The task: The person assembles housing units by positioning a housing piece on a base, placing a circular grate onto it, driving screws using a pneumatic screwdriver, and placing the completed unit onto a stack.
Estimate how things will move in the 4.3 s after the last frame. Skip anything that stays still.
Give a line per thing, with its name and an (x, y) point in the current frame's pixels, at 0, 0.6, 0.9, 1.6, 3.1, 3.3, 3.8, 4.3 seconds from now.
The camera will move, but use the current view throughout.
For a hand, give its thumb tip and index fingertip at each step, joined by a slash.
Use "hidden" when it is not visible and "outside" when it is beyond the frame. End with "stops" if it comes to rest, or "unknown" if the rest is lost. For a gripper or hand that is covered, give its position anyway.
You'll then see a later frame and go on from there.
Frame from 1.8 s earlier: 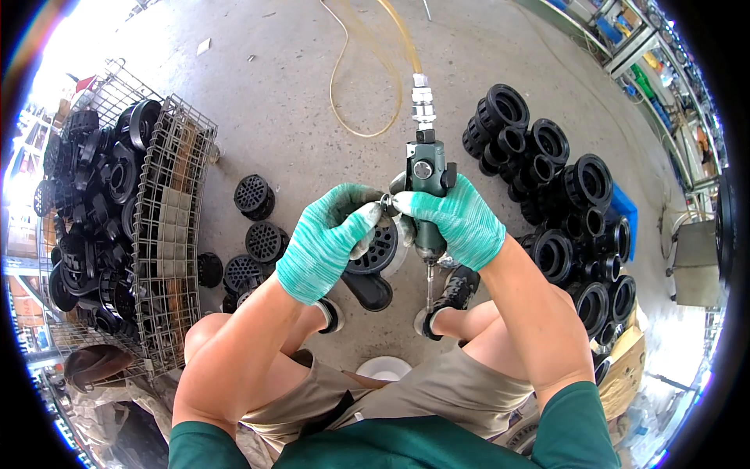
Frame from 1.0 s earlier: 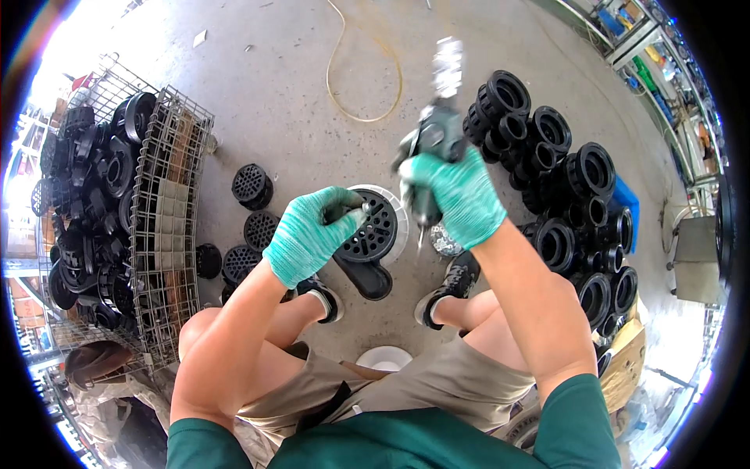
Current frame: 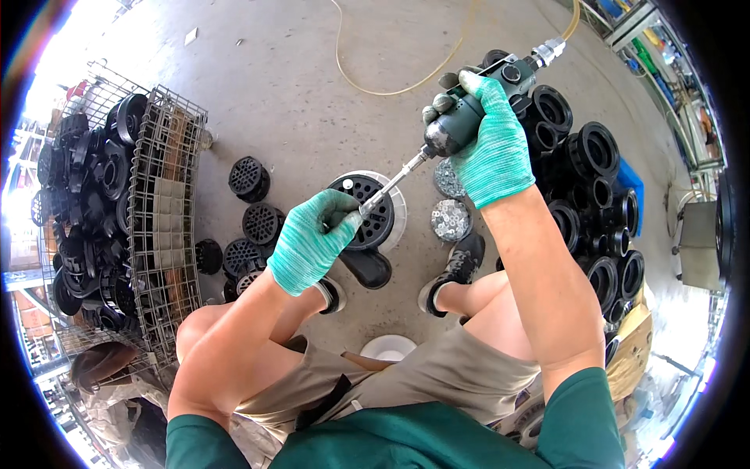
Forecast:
green pneumatic screwdriver: (471, 111) (475, 115) (448, 134) (409, 162) (389, 173) (371, 188) (402, 147) (407, 151)
silver screw with washer: (360, 212) (365, 204) (377, 217) (381, 219) stops
silver screw with washer: hidden hidden hidden hidden (353, 185) (358, 186) (370, 188) (374, 180)
left hand: (362, 217)/(361, 208) (363, 214)/(362, 200) (374, 222)/(370, 210) (378, 222)/(372, 210) (343, 160)/(365, 161) (344, 162)/(367, 159) (363, 183)/(371, 168) (367, 189)/(373, 168)
right hand: (469, 76)/(461, 81) (459, 85)/(457, 87) (412, 128)/(422, 116) (370, 189)/(370, 153) (387, 199)/(381, 177) (376, 208)/(372, 180) (384, 172)/(390, 153) (391, 182)/(393, 151)

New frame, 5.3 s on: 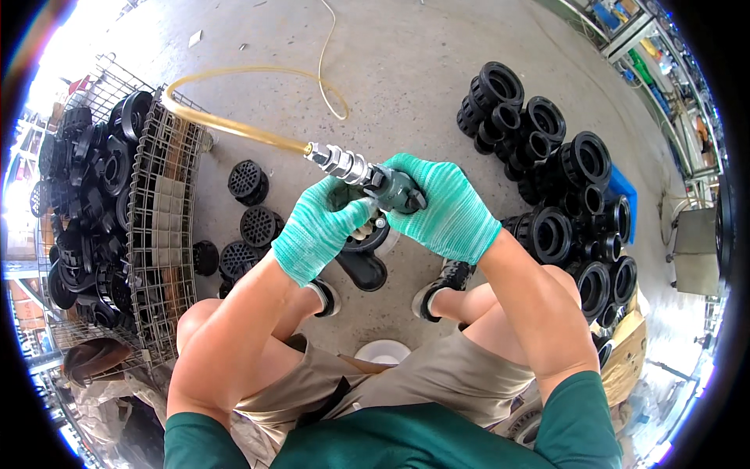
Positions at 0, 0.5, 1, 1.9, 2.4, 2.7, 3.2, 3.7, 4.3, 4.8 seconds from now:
green pneumatic screwdriver: (390, 189) (399, 169) (410, 178) (479, 122) (464, 116) (451, 126) (387, 153) (362, 159) (326, 194) (317, 204)
black housing unit with grate: (363, 244) (363, 244) (363, 244) (363, 244) (363, 244) (363, 244) (363, 244) (363, 244) (345, 254) (355, 256)
silver screw with washer: (375, 183) (377, 184) (378, 191) (342, 195) (336, 194) (340, 204) (334, 230) (335, 233) hidden hidden
left hand: (376, 200)/(375, 191) (368, 182)/(368, 182) (369, 192)/(372, 176) (340, 194)/(345, 193) (336, 196)/(341, 196) (340, 210)/(341, 197) (333, 230)/(334, 218) (332, 236)/(336, 221) (348, 237)/(339, 195) (351, 232)/(347, 195)
right hand: (389, 210)/(387, 179) (380, 198)/(385, 170) (384, 199)/(382, 178) (484, 83)/(480, 82) (470, 77)/(460, 79) (453, 84)/(438, 90) (363, 146)/(372, 130) (327, 175)/(329, 149) (297, 223)/(290, 194) (299, 231)/(291, 211)

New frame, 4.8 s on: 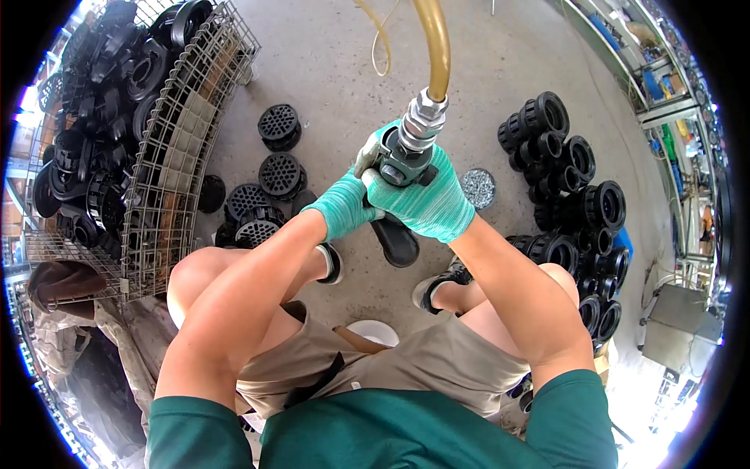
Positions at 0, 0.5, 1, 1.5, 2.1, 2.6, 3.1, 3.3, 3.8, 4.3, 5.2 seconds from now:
green pneumatic screwdriver: (402, 162) (413, 162) (408, 161) (467, 112) (466, 107) (453, 108) (498, 138) (501, 154) (492, 166) (488, 157) (411, 151)
black housing unit with grate: (394, 227) (398, 226) (396, 225) (406, 200) (410, 203) (410, 202) (407, 201) (410, 203) (409, 203) (409, 203) (398, 217)
left hand: (385, 205)/(388, 167) (386, 211)/(393, 176) (388, 209)/(394, 173) (384, 213)/(394, 188) (385, 212)/(395, 192) (385, 212)/(395, 194) (381, 210)/(391, 192) (383, 210)/(392, 192) (382, 211)/(392, 193) (384, 210)/(395, 187) (383, 210)/(395, 180)
right hand: (372, 183)/(373, 160) (376, 183)/(374, 160) (373, 183)/(371, 160) (416, 122)/(420, 96) (434, 108)/(437, 93) (421, 114)/(425, 100) (461, 143)/(467, 116) (461, 159)/(469, 133) (453, 174)/(460, 152) (443, 162)/(453, 131) (375, 171)/(373, 146)

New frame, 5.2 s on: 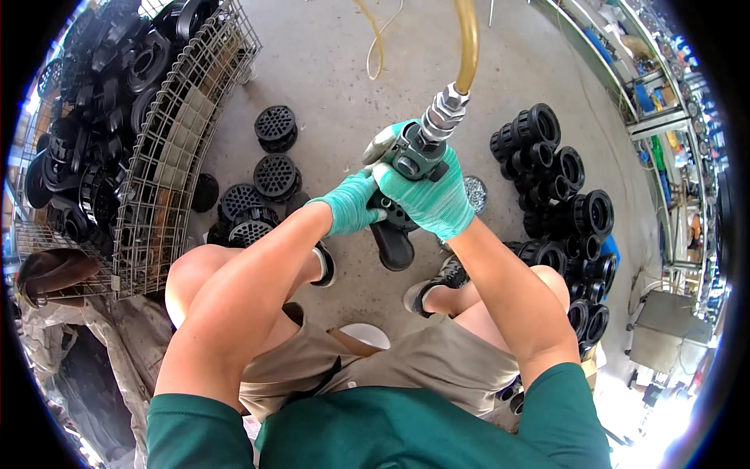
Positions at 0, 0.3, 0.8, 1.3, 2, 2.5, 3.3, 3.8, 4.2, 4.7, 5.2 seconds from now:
green pneumatic screwdriver: (416, 155) (486, 114) (464, 119) (467, 115) (569, 165) (587, 172) (534, 175) (432, 217) (404, 233) (421, 228) (451, 242)
black housing unit with grate: (393, 220) (405, 206) (407, 207) (406, 206) (396, 208) (415, 211) (414, 212) (415, 206) (419, 202) (415, 205) (409, 215)
left hand: (378, 213)/(391, 184) (388, 207)/(391, 191) (387, 204)/(386, 192) (384, 205)/(386, 191) (383, 169)/(387, 152) (402, 199)/(417, 183) (411, 208)/(421, 197) (417, 217)/(426, 202) (411, 218)/(421, 206) (415, 210)/(431, 180) (397, 213)/(416, 158)
right hand: (380, 173)/(379, 148) (449, 111)/(461, 86) (433, 119)/(441, 98) (438, 115)/(444, 87) (549, 159)/(554, 137) (569, 164)/(573, 149) (520, 179)/(530, 170) (427, 207)/(430, 207) (398, 229)/(410, 224) (410, 228)/(415, 224) (412, 240)/(415, 227)

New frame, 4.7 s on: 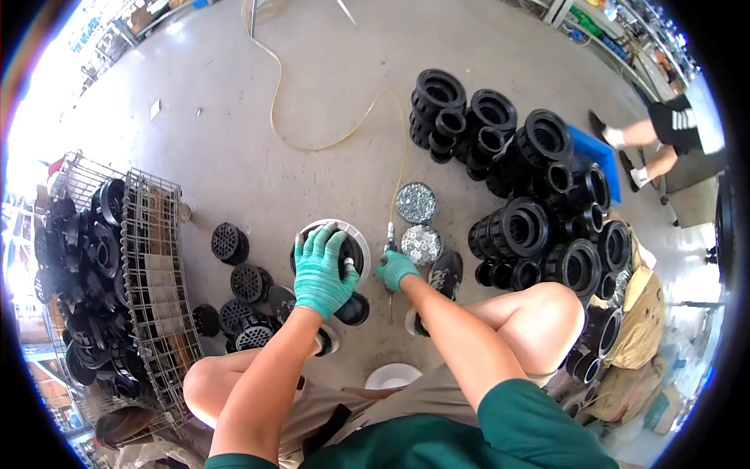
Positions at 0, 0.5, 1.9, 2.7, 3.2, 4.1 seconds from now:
black housing unit with grate: (336, 267) (344, 273) (514, 357) (512, 335) (512, 335) hidden
left hand: (348, 265)/(343, 234) (340, 273)/(328, 217) (184, 242)/(178, 215) (164, 305)/(160, 290) (202, 335)/(198, 322) (319, 418)/(312, 411)
right hand: (380, 266)/(385, 258) (364, 289)/(367, 273) (499, 363)/(506, 354) (486, 359)/(486, 349) (454, 376)/(458, 368) (487, 172)/(476, 162)

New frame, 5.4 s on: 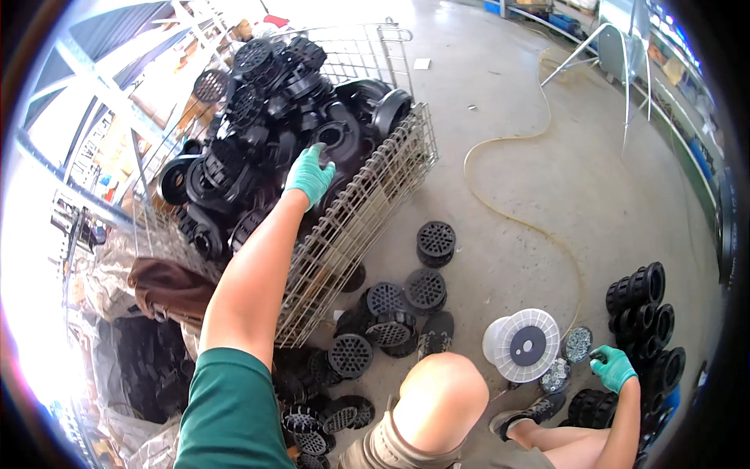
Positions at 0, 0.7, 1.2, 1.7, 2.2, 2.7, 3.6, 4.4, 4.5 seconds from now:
black housing piece: (336, 141) (316, 138) (527, 332) (520, 407) (520, 344) (530, 339) (527, 350) stops
round black grate: (388, 334) (388, 334) (388, 334) (388, 334) (388, 334) (388, 334) (397, 332) (419, 274) (426, 271)
left hand: (329, 165)/(320, 144) (330, 133)/(307, 124) (445, 389)/(522, 330) (510, 396)/(519, 406) (366, 334)/(365, 313) (379, 388)/(375, 379) (415, 336)/(415, 317) (401, 275)/(398, 276) (399, 288)/(392, 282)
right hand: (595, 363)/(595, 356) (596, 366)/(596, 358) (611, 338)/(595, 329) (515, 429)/(509, 407) (522, 367)/(519, 362) (528, 370)/(524, 368) (556, 399)/(557, 392) (546, 400)/(550, 388) (544, 402)/(549, 390)

